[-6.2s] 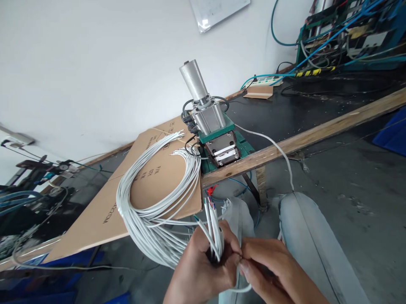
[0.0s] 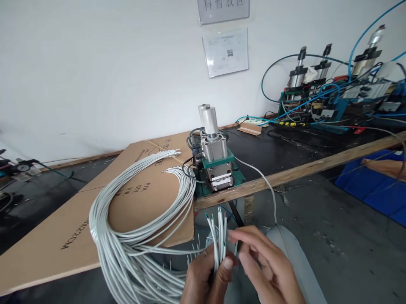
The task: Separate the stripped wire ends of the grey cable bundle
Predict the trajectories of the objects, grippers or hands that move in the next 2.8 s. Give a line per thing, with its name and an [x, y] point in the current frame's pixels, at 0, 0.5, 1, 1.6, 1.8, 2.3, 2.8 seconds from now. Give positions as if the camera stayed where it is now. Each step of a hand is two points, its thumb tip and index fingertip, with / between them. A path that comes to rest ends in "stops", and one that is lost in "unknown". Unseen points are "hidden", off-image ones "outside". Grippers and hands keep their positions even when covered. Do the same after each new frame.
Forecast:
bundle of grey cables: hidden [205, 246] [208, 254] [210, 259] [208, 257] [207, 261] [205, 264]
single grey cable: hidden [242, 265] [230, 284] [234, 290] [231, 289] [229, 294] [228, 300]
right hand: [244, 253]/[231, 240] [245, 253]/[239, 262] [235, 282]/[226, 302] [234, 289]/outside [232, 280]/outside [227, 282]/outside [226, 281]/outside

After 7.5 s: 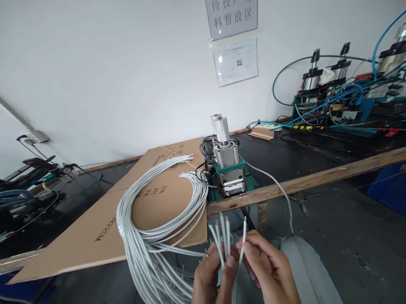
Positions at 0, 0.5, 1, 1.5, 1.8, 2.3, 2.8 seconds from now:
bundle of grey cables: [223, 245] [213, 254] [219, 268] [220, 265] [216, 267] [213, 271] [222, 269]
single grey cable: [243, 243] [243, 289] [247, 301] outside outside outside outside
left hand: [232, 256]/[239, 262] [235, 262]/[236, 270] [244, 287]/[241, 292] [244, 278]/[242, 289] [240, 270]/[235, 288] [233, 269]/[228, 287] [239, 303]/[240, 296]
right hand: [245, 244]/[238, 256] [245, 289]/outside [245, 297]/outside [247, 287]/outside [241, 285]/outside [239, 282]/outside [244, 301]/outside

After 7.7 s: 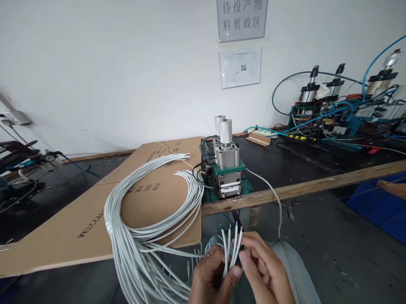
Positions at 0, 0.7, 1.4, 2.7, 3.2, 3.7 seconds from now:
bundle of grey cables: [230, 252] [217, 250] [218, 257] [215, 262] [213, 272] [216, 270]
single grey cable: [239, 243] [237, 279] outside [238, 302] outside outside
left hand: [239, 267]/[239, 274] [241, 260]/[236, 274] [237, 296]/[235, 294] [238, 298]/[235, 300] outside/[223, 300] [237, 300]/outside
right hand: [243, 254]/[233, 249] [245, 290]/[231, 297] [241, 298]/outside [239, 296]/outside unknown

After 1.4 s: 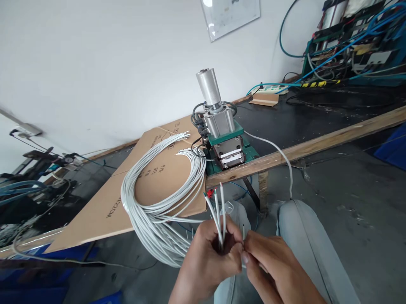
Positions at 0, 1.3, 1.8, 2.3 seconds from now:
bundle of grey cables: [219, 221] [219, 226] [219, 233] [220, 232]
single grey cable: [244, 258] [243, 255] [245, 266] [243, 259]
left hand: [240, 251]/[237, 250] [242, 252]/[238, 254] [230, 264]/[229, 254] [242, 253]/[234, 258]

